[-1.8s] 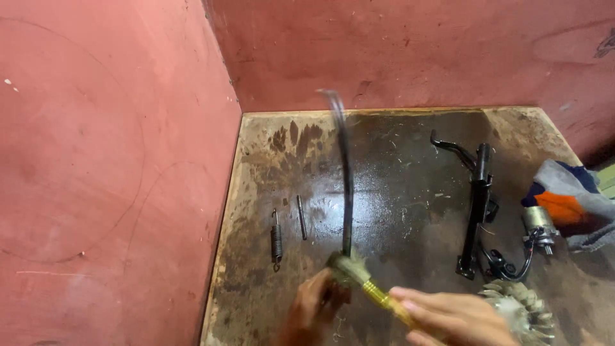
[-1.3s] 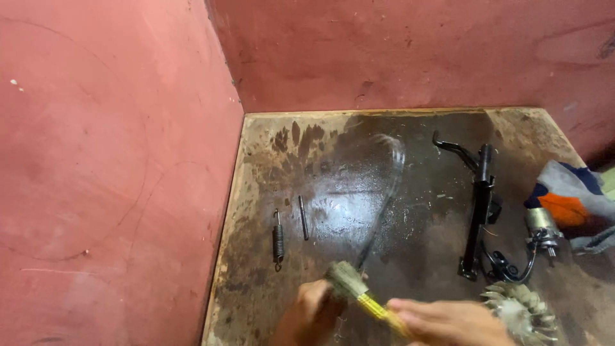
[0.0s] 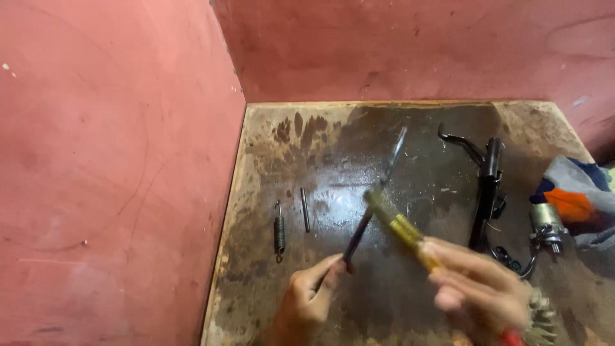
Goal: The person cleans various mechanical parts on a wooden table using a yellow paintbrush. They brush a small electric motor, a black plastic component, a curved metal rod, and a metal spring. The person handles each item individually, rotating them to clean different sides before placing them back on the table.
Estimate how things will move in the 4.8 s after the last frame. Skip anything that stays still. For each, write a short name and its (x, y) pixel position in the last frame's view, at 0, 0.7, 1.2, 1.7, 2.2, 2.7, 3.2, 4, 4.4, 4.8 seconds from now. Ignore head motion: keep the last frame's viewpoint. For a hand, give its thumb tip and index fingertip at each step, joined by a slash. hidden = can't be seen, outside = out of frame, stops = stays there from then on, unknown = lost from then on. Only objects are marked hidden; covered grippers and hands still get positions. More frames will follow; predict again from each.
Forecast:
yellow paintbrush: (423, 250) (389, 297) (387, 292) (429, 246) (429, 252) (386, 297) (421, 247) (418, 263) (398, 261) (457, 285)
curved dark rod-like tube: (360, 231) (354, 216) (365, 229) (367, 232) (365, 238) (368, 229) (365, 233) (361, 238) (350, 233) (351, 232)
left hand: (336, 271)/(345, 264) (348, 275)/(360, 264) (337, 271)/(341, 263) (346, 275)/(351, 266) (341, 275)/(351, 265) (338, 278)/(343, 266) (328, 277)/(329, 260) (329, 282)/(330, 264) (340, 284)/(344, 284) (336, 303)/(348, 279)
right hand: (434, 299)/(429, 271) (413, 322)/(412, 296) (423, 297)/(417, 265) (457, 285)/(444, 265) (425, 302)/(417, 275) (405, 330)/(402, 303) (447, 282)/(440, 265) (424, 307)/(420, 289) (435, 283)/(428, 269) (513, 306)/(488, 298)

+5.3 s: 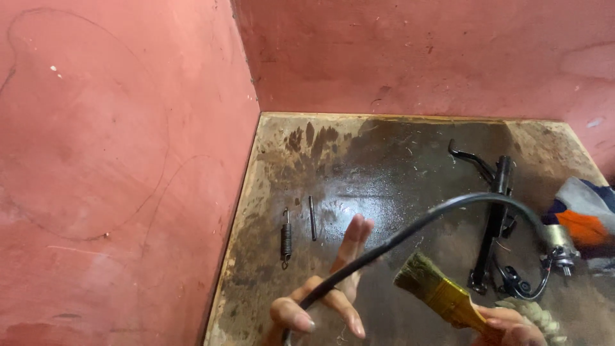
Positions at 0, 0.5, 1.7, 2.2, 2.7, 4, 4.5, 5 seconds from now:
yellow paintbrush: (465, 312) (451, 330) (365, 298) (410, 265) (390, 277) (397, 266) (391, 282) (362, 300)
curved dark rod-like tube: (384, 247) (320, 233) (331, 268) (344, 276) (337, 274) (335, 266) (339, 273) (335, 266)
left hand: (297, 316)/(353, 312) (334, 231)/(330, 226) (332, 271)/(341, 270) (335, 265)/(349, 282) (327, 269)/(344, 283) (325, 262)/(341, 276) (331, 272)/(344, 269) (330, 275)/(339, 264)
right hand: (510, 338)/(495, 332) (561, 337)/(540, 323) (422, 305)/(419, 286) (421, 307)/(416, 282) (393, 315)/(388, 285) (392, 329)/(390, 302) (387, 333)/(386, 308) (398, 310)/(395, 283)

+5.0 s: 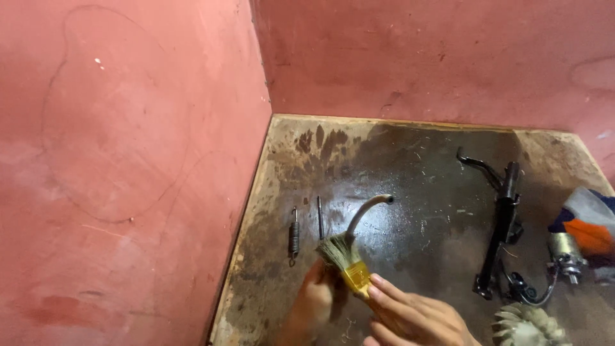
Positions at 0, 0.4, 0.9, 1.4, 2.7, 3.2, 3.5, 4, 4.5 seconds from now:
yellow paintbrush: (369, 294) (420, 257) (380, 287) (414, 274) (396, 277) (428, 256) (422, 256) (417, 281) (386, 296)
curved dark rod-like tube: (342, 261) (352, 269) (342, 259) (341, 257) (337, 267) (341, 265) (351, 255) (349, 269) (345, 271)
left hand: (337, 270)/(346, 260) (343, 269)/(354, 268) (348, 260)/(354, 246) (345, 257)/(344, 244) (352, 254)/(355, 236) (354, 256)/(363, 250) (346, 253)/(361, 259) (343, 255)/(358, 273) (348, 261)/(363, 270)
right hand: (405, 304)/(402, 279) (419, 308)/(410, 280) (415, 300)/(412, 274) (422, 312)/(420, 288) (420, 296)/(429, 256) (434, 280)/(425, 265) (431, 271)/(418, 276) (408, 317)/(408, 292) (411, 318)/(413, 290)

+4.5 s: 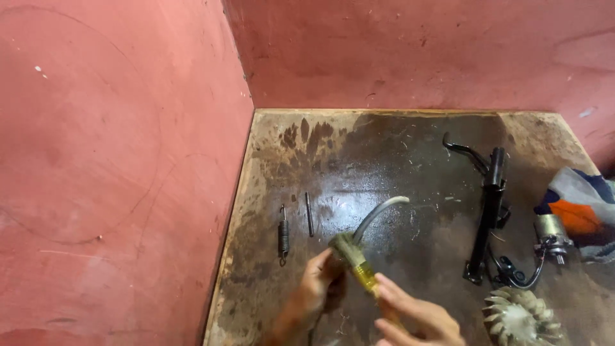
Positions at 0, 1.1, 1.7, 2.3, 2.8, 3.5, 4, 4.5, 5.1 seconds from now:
yellow paintbrush: (377, 293) (406, 264) (403, 291) (392, 292) (394, 290) outside outside (430, 319) (400, 320)
curved dark rod-like tube: (336, 269) (341, 275) (331, 269) (342, 261) (350, 257) (433, 211) (443, 213) (451, 206) (451, 206)
metal coil spring: (283, 237) (283, 237) (283, 237) (283, 237) (283, 237) (283, 237) (283, 237) (284, 212) (303, 248)
left hand: (338, 259)/(355, 267) (341, 272)/(354, 245) (354, 261)/(358, 249) (345, 270)/(358, 246) (354, 256)/(369, 264) (447, 183)/(449, 172) (444, 193)/(436, 170) (300, 213)/(288, 200) (294, 233)/(301, 224)
right hand: (402, 314)/(404, 286) (415, 316)/(415, 290) (438, 309)/(433, 292) (414, 323)/(413, 296) (410, 321)/(404, 301) outside outside (470, 321)/(447, 322) (434, 313)/(415, 322)

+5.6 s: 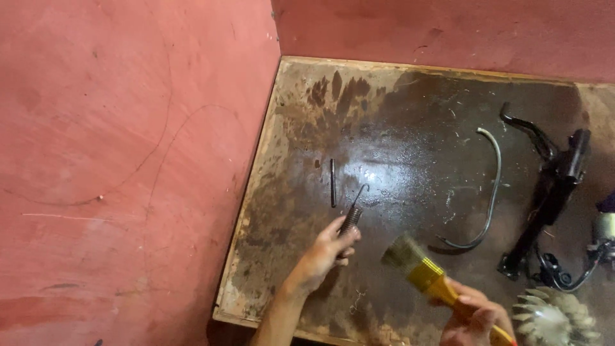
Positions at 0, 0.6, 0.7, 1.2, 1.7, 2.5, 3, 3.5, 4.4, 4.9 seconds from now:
yellow paintbrush: (444, 290) (385, 303) (411, 282) (387, 303) (402, 292) (448, 276) (453, 262) (437, 280) stops
metal coil spring: (350, 223) (362, 236) (357, 230) (359, 235) (354, 242) (362, 235) (361, 234) (360, 231) (367, 242) (365, 235)
left hand: (349, 227)/(356, 218) (342, 225)/(354, 230) (337, 221)/(351, 228) (336, 224)/(351, 236) (358, 247)/(365, 232) (361, 243)/(362, 222) (354, 248)/(357, 223) (348, 233)/(366, 233) (348, 235)/(356, 244) (349, 243)/(361, 235)
right hand: (490, 313)/(461, 309) (399, 328)/(398, 306) (409, 324)/(405, 304) (408, 320)/(404, 302) (446, 333)/(434, 305) (461, 310)/(462, 291) (443, 304)/(444, 278) (421, 327)/(420, 297) (448, 328)/(441, 307) (442, 338)/(433, 322)

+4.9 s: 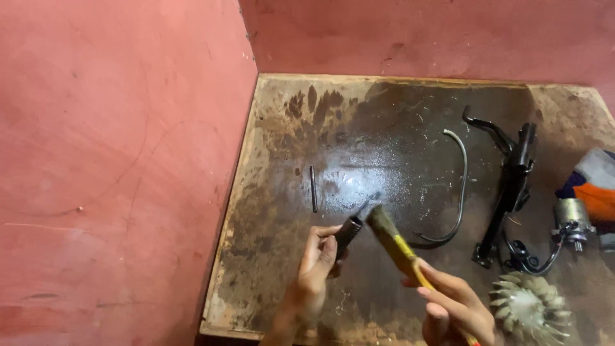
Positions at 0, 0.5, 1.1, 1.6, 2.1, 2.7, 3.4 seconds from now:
yellow paintbrush: (413, 266) (423, 257) (431, 250) (406, 282) (394, 301) (418, 276) (380, 293)
metal coil spring: (346, 234) (343, 225) (350, 223) (349, 225) (328, 231) (351, 226) (358, 231)
left hand: (330, 242)/(341, 234) (338, 236)/(344, 222) (340, 233)/(346, 218) (344, 240)/(343, 217) (331, 238)/(337, 231) (344, 240)/(350, 211) (348, 248)/(338, 204)
right hand: (423, 323)/(413, 309) (419, 312)/(411, 291) (424, 302)/(412, 276) (416, 314)/(412, 289) (432, 330)/(428, 308) (429, 332)/(423, 309) (422, 315)/(419, 305)

